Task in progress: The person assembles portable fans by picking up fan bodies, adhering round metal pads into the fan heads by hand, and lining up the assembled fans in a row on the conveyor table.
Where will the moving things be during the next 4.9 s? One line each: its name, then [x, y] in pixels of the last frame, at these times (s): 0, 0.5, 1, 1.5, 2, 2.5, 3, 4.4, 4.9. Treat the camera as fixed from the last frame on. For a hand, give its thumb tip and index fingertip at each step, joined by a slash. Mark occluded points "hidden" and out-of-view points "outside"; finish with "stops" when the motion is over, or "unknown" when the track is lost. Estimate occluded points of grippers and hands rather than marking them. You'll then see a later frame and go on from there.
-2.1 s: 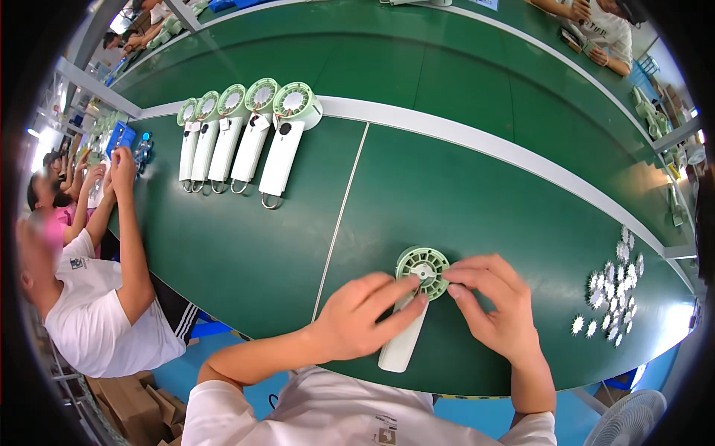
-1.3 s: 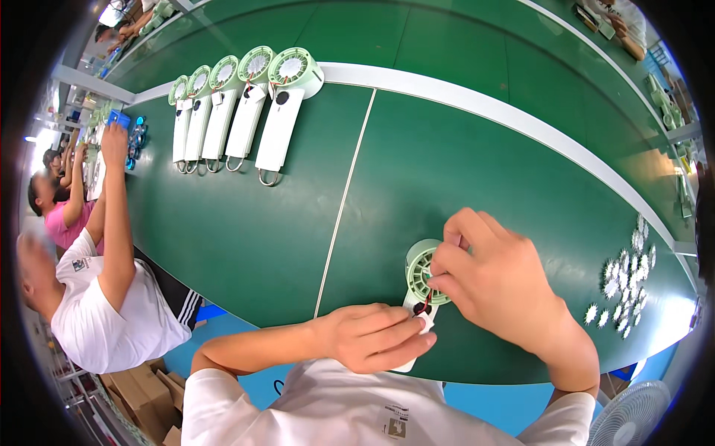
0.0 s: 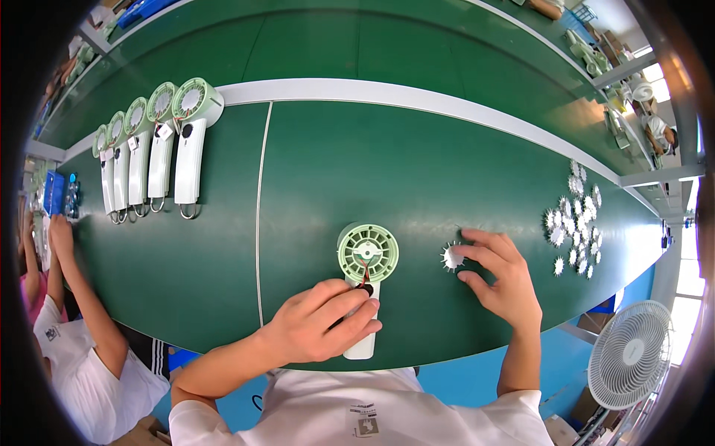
green and white handheld fan: [364, 285] [368, 286] [368, 284] [373, 284] [370, 282] [363, 277] [274, 198] [212, 145] [212, 145]
round toothed metal pad: [452, 256] [453, 246] [379, 252] [372, 257] [374, 252] [371, 248] [273, 164] [218, 98] [218, 98]
left hand: [368, 319]/[373, 304] [384, 323]/[381, 311] [391, 322]/[384, 308] [394, 320]/[386, 307] [398, 330]/[385, 304] [395, 332]/[383, 298] [309, 240]/[291, 201] [293, 302]/[287, 308] [200, 297]/[199, 291]
right hand: [469, 273]/[466, 246] [459, 270]/[460, 253] [407, 269]/[389, 261] [406, 267]/[391, 256] [401, 255]/[397, 250] [407, 244]/[400, 237] [315, 182]/[302, 144] [269, 179]/[265, 150] [272, 181]/[272, 165]

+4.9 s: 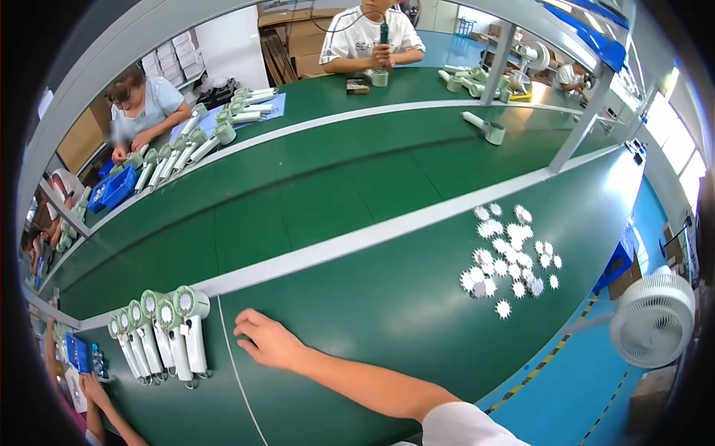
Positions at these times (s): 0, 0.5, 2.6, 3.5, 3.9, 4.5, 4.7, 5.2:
green and white handheld fan: [484, 127] [484, 127] [478, 123] [326, 405] [332, 402] [327, 404] [326, 405] [323, 408]
left hand: [230, 433]/[228, 429] [382, 424]/[380, 413] [318, 387]/[298, 339] [334, 413]/[308, 391] [343, 405]/[324, 395] [335, 407]/[323, 399] [333, 407]/[325, 401] [325, 407]/[320, 400]
right hand: [243, 343]/[239, 332] [252, 330]/[249, 326] [489, 125]/[496, 117] [351, 401]/[301, 377] [342, 386]/[324, 386] [341, 390]/[328, 391] [334, 389]/[329, 390] [320, 385]/[315, 373]

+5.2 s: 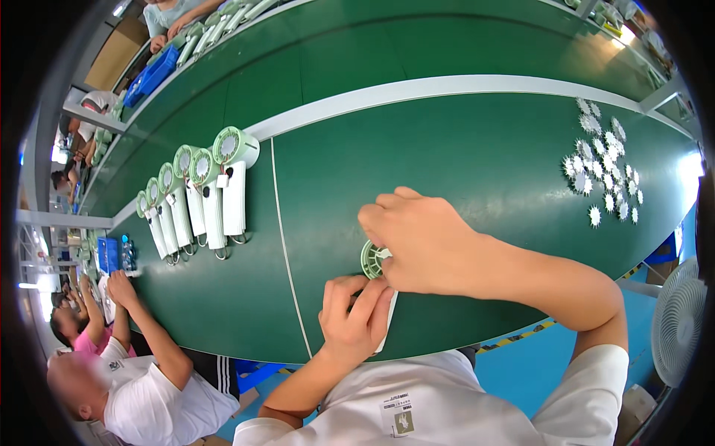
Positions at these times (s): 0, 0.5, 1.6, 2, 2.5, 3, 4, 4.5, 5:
green and white handheld fan: [383, 290] [388, 287] [401, 275] [391, 286] [391, 286] [391, 286] [391, 286] [391, 286] [401, 289]
round toothed metal pad: [594, 215] [594, 215] [545, 226] [523, 230] [497, 264] [451, 312] [399, 318] [397, 290] [397, 253]
left hand: [388, 288]/[385, 278] [392, 282]/[389, 274] [406, 261]/[393, 247] [478, 339]/[477, 327] [484, 337]/[480, 326] [430, 320]/[436, 304] [380, 315]/[389, 305] [384, 291]/[386, 264] [392, 283]/[396, 224]
right hand: [389, 256]/[387, 238] [396, 260]/[392, 239] [548, 185]/[553, 175] [512, 227]/[523, 214] [487, 304]/[504, 279] [462, 319]/[476, 300] [419, 333]/[419, 321] [427, 303]/[422, 289] [426, 269]/[412, 254]

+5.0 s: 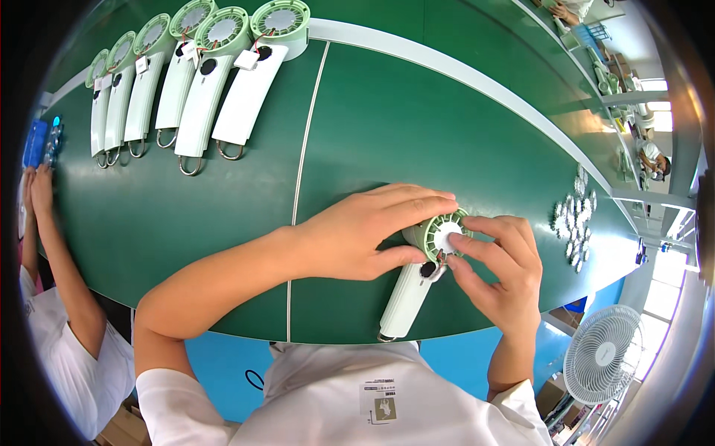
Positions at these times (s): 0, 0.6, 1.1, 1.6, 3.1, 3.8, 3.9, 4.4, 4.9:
green and white handheld fan: [423, 271] [421, 273] [420, 273] [422, 276] [423, 281] [404, 284] [381, 290] [79, 209] [73, 118]
round toothed metal pad: [449, 236] [447, 241] [444, 239] [446, 241] [445, 249] [428, 256] [400, 258] [76, 168] [74, 127]
left hand: [415, 263]/[455, 206] [418, 261]/[455, 209] [415, 261]/[454, 208] [416, 261]/[452, 212] [413, 292]/[409, 259] [421, 287]/[382, 227] [398, 289]/[358, 233] [99, 177]/[72, 185] [64, 127]/[57, 125]
right hand: [458, 258]/[461, 241] [460, 261]/[457, 244] [453, 260]/[454, 244] [456, 256]/[454, 241] [431, 253]/[444, 217] [436, 257]/[439, 226] [420, 266]/[421, 232] [402, 249]/[402, 243] [370, 249]/[373, 244]

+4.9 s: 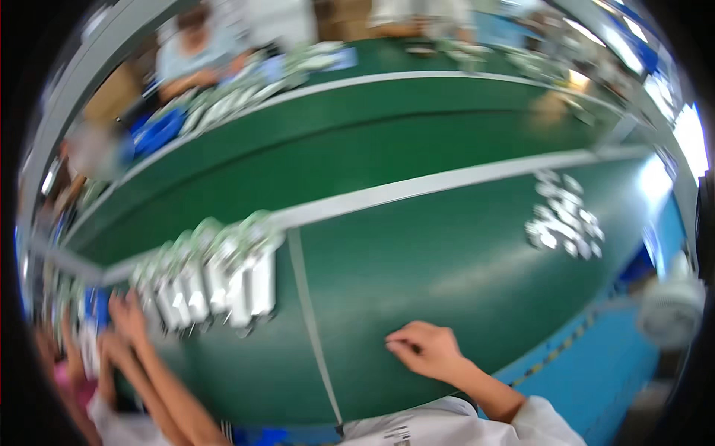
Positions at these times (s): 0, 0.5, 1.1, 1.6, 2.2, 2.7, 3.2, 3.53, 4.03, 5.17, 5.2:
round toothed metal pad: [149, 295] [141, 263] stops
left hand: [131, 291]/[122, 288] [326, 280]/[323, 254] [393, 221]/[402, 223] [372, 193]/[381, 195] [382, 200]/[387, 199] [393, 218]/[399, 222] [401, 222]/[407, 222] [400, 224]/[406, 224] [400, 225]/[407, 225] [417, 229]/[420, 225] [417, 229]/[420, 225]
right hand: [391, 344]/[392, 340] [376, 287]/[372, 283] [394, 230]/[379, 241] [381, 205]/[370, 212] [399, 216]/[389, 206] [405, 231]/[396, 219] [409, 233]/[401, 233] [408, 236]/[399, 234] [411, 241]/[401, 236] [422, 244]/[412, 251] [422, 243]/[412, 250]

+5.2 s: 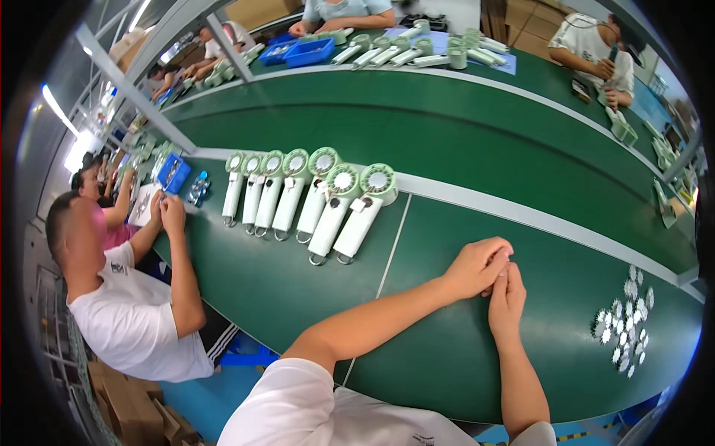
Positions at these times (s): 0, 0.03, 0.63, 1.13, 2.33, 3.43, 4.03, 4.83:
green and white handheld fan: [665, 205] [665, 205] [665, 205] [665, 205] [461, 332] [446, 382] [451, 384] [433, 381]
left hand: [503, 252]/[507, 250] [504, 252]/[507, 250] [487, 255]/[488, 252] [487, 276]/[494, 268] [493, 339]/[504, 298] [439, 399]/[427, 385] [430, 377]/[444, 363] [430, 372]/[444, 362]
right hand: [501, 267]/[489, 270] [501, 267]/[490, 268] [552, 270]/[554, 263] [647, 231]/[658, 228] [532, 319]/[540, 305] [468, 361]/[452, 353] [470, 363]/[459, 358] [457, 353]/[459, 351]

